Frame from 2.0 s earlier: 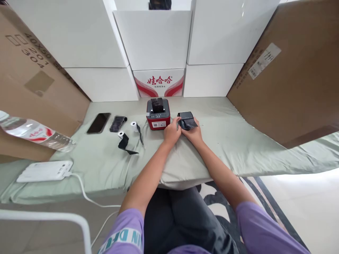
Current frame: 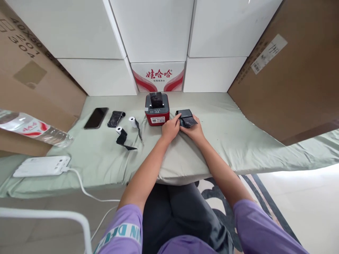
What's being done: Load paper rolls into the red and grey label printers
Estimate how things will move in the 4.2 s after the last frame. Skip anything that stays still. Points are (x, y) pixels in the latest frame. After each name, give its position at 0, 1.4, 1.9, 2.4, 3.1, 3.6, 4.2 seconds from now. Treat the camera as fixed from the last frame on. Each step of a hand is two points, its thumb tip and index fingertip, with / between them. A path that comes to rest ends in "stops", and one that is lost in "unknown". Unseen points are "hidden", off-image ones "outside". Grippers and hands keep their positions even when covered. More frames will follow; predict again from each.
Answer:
left hand: (178, 121)/(180, 114) (175, 121)/(177, 118) (164, 115)/(167, 112) (146, 112)/(148, 109) (147, 109)/(149, 111) (147, 111)/(149, 111) (150, 112)/(150, 112)
right hand: (180, 127)/(186, 117) (174, 98)/(176, 98) (178, 117)/(183, 110) (166, 103)/(170, 100) (154, 117)/(166, 102) (155, 118)/(168, 103) (158, 118)/(168, 103)

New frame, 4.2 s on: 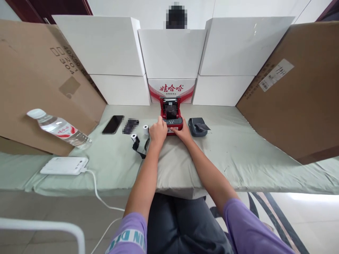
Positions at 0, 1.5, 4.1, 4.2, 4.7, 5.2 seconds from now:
red label printer: (172, 119) (180, 136) stops
paper roll with long black tail: (171, 111) (178, 125) (121, 137) stops
paper roll with black tail: (136, 140) (136, 140) (173, 110) (177, 111) (178, 126) (177, 130)
left hand: (162, 122)/(161, 121) (166, 127)/(169, 132) (167, 124)/(167, 128) (167, 123)/(166, 124) (169, 127)/(171, 123) (172, 134)/(176, 135)
right hand: (169, 127)/(179, 114) (181, 130)/(179, 130) (172, 115)/(176, 107) (176, 117)/(180, 108) (182, 129)/(176, 125) (179, 131)/(176, 129)

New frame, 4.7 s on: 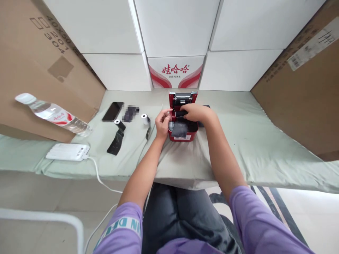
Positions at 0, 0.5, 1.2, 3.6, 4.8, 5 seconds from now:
red label printer: (183, 124) (183, 124) (183, 123) (178, 107) (175, 108) (175, 108)
small grey label printer: (205, 113) (205, 113) (205, 113) (205, 113) (204, 116) (201, 121)
paper roll with black tail: (181, 114) (180, 118) (182, 126) (178, 105) stops
left hand: (170, 115)/(173, 111) (174, 124)/(178, 125) (176, 122)/(179, 126) unknown
right hand: (186, 118)/(179, 114) (182, 120)/(179, 117) (190, 89)/(187, 91) (176, 114)/(186, 98) (197, 124)/(209, 114) (195, 129)/(209, 117)

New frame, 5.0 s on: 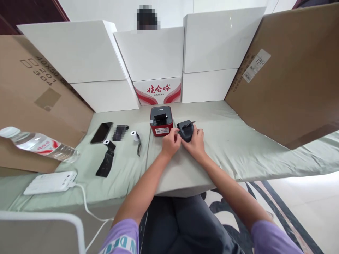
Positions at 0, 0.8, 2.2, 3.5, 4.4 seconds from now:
small grey label printer: (186, 130) (187, 136) (187, 137) (186, 134) (185, 136)
paper roll with black tail: (188, 126) (191, 139) (188, 138) (186, 135) (184, 131)
left hand: (176, 134)/(177, 131) (177, 141)/(178, 134) (176, 139)/(179, 129) (177, 137)/(176, 123) (170, 137)/(174, 138)
right hand: (182, 138)/(193, 125) (179, 146)/(197, 128) (180, 147)/(195, 128) (180, 147)/(192, 129) (189, 134)/(187, 131)

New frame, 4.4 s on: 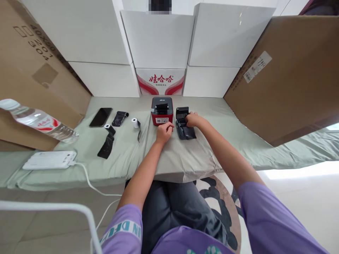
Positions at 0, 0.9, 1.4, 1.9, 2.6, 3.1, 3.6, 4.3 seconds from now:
paper roll with long black tail: (110, 129) (110, 129) (109, 129) (99, 128) (184, 116) (183, 119) (184, 122) (182, 123)
paper roll with black tail: (184, 123) (119, 110) (124, 132) stops
right hand: (188, 126)/(186, 124) (117, 110)/(119, 105) (113, 125)/(110, 122) (103, 125)/(102, 127) (191, 111)/(193, 113) (187, 114)/(188, 116) (187, 116)/(188, 114) (184, 118)/(182, 117)

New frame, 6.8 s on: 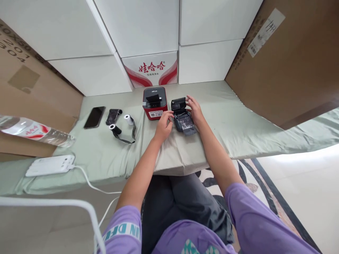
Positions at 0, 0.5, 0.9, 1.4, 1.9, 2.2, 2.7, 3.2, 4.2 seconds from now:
small grey label printer: (183, 119) (183, 120) (183, 119) (183, 120) (184, 116) (184, 114) (183, 106) stops
paper roll with long black tail: (183, 118) (183, 118) (183, 118) (183, 118) (185, 117) (186, 117) (185, 108) stops
left hand: (169, 122)/(174, 118) (173, 123)/(180, 115) (172, 123)/(180, 117) (168, 119)/(169, 113) (151, 109)/(158, 111) (150, 109)/(158, 111) (150, 108)/(157, 111) (148, 108)/(155, 111) (149, 111)/(143, 103)
right hand: (187, 99)/(185, 96) (186, 113)/(183, 105) (185, 114)/(184, 105) (192, 123)/(187, 111) unknown

